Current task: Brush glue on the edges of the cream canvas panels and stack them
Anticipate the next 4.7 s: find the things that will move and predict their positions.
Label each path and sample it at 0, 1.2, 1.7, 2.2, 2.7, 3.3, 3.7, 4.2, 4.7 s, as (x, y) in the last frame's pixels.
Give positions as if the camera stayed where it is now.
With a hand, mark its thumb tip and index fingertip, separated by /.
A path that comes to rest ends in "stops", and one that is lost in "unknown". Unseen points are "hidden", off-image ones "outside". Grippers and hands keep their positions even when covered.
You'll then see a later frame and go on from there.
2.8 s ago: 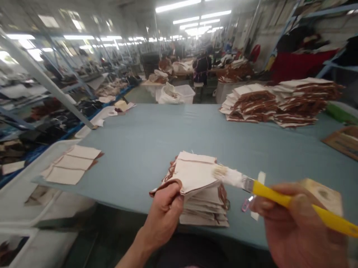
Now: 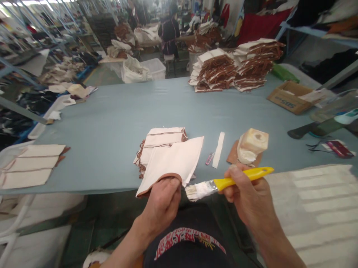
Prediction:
yellow-handled glue brush: (229, 182) (237, 155) (210, 170) (143, 171) (119, 174) (138, 167) (159, 171) (122, 161) (132, 149)
cream canvas panel with brown trim: (172, 164) (182, 174) (163, 183) (120, 185) (104, 177) (111, 180) (113, 185) (96, 209) (112, 203)
left hand: (175, 185)/(180, 196) (164, 155)/(173, 162) (143, 159)/(157, 158) (100, 168)/(120, 170) (89, 205)/(92, 210) (105, 205)/(112, 204) (107, 209)/(113, 211) (83, 192)/(107, 189) (96, 219)/(109, 224)
right hand: (228, 163)/(224, 177) (212, 154)/(214, 153) (186, 161)/(183, 162) (130, 165)/(134, 164) (113, 161)/(123, 173) (124, 159)/(142, 176) (149, 152)/(163, 173) (108, 161)/(113, 158) (115, 143)/(131, 141)

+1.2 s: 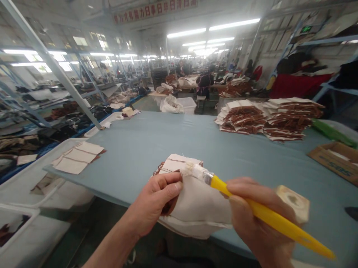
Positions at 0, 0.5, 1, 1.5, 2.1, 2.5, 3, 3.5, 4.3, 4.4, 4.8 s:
yellow-handled glue brush: (249, 205) (223, 209) (172, 190) (154, 186) (167, 186) (181, 195) (158, 177) (165, 170) (158, 233) (161, 239) (172, 218)
cream canvas panel with brown trim: (199, 205) (181, 206) (148, 194) (135, 184) (138, 188) (139, 193) (127, 207) (137, 208) (133, 214) (134, 216) (141, 218)
left hand: (189, 183)/(192, 191) (172, 181)/(179, 183) (140, 176)/(149, 183) (117, 203)/(120, 208) (128, 208)/(135, 209) (129, 212)/(135, 215) (123, 190)/(136, 194) (120, 217)/(126, 226) (126, 228)/(122, 244) (127, 229)/(128, 241) (136, 223)/(143, 230)
right hand: (227, 196)/(229, 196) (205, 194)/(202, 195) (164, 182)/(166, 182) (154, 175)/(155, 186) (159, 176)/(165, 194) (177, 177)/(182, 198) (149, 174)/(150, 172) (158, 163)/(164, 163) (157, 211)/(155, 231) (162, 213)/(159, 232) (175, 203)/(171, 218)

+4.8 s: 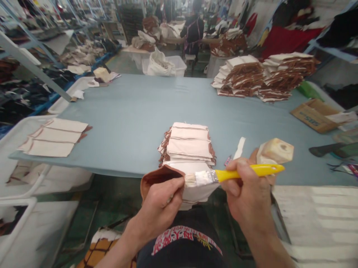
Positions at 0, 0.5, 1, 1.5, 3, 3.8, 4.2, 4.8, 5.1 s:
yellow-handled glue brush: (234, 174) (253, 170) (229, 170) (210, 147) (137, 133) (147, 170) (165, 134) (135, 136) (121, 148)
cream canvas panel with brown trim: (182, 182) (204, 202) (196, 185) (182, 190) (117, 174) (135, 169) (143, 178) (128, 180) (114, 184)
left hand: (180, 188)/(189, 192) (192, 171)/(188, 180) (189, 161)/(183, 170) (181, 159)/(177, 170) (111, 182)/(108, 195) (132, 178)/(132, 190) (127, 166)/(118, 182) (108, 164)/(126, 168) (99, 163)/(118, 166)
right hand: (236, 159)/(228, 175) (235, 164)/(226, 167) (213, 165)/(207, 167) (201, 139)/(195, 137) (132, 132)/(132, 132) (139, 168)/(136, 176) (159, 129)/(156, 142) (127, 138)/(121, 140) (117, 148)/(114, 146)

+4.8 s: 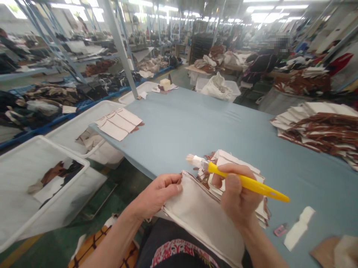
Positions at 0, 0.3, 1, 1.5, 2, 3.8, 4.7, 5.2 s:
yellow-handled glue brush: (234, 177) (198, 173) (217, 182) (187, 183) (198, 178) (203, 215) (188, 224) (191, 209)
cream canvas panel with brown trim: (202, 216) (186, 211) (169, 206) (171, 230) (179, 208) (182, 201) (166, 185) (157, 182)
left hand: (189, 187)/(192, 193) (182, 183)/(186, 187) (160, 203)/(164, 214) (160, 217)/(160, 227) (159, 199)/(163, 214) (171, 186)/(178, 187) (163, 198)/(167, 206) (155, 194)/(156, 206)
right hand: (221, 173)/(212, 171) (195, 171)/(190, 166) (208, 175)/(200, 175) (183, 178)/(182, 194) (193, 170)/(185, 180) (193, 217)/(193, 212) (172, 212)/(172, 221) (179, 201)/(174, 207)

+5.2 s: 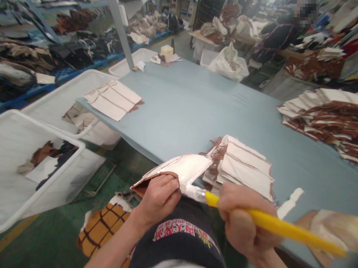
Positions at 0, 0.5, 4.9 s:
yellow-handled glue brush: (253, 216) (263, 179) outside
cream canvas panel with brown trim: (176, 171) (204, 192) (244, 146)
left hand: (176, 185)/(179, 198) (194, 174)/(197, 176) (232, 130)/(233, 132)
right hand: (231, 204)/(218, 208) (242, 177)/(231, 182) outside/(340, 228)

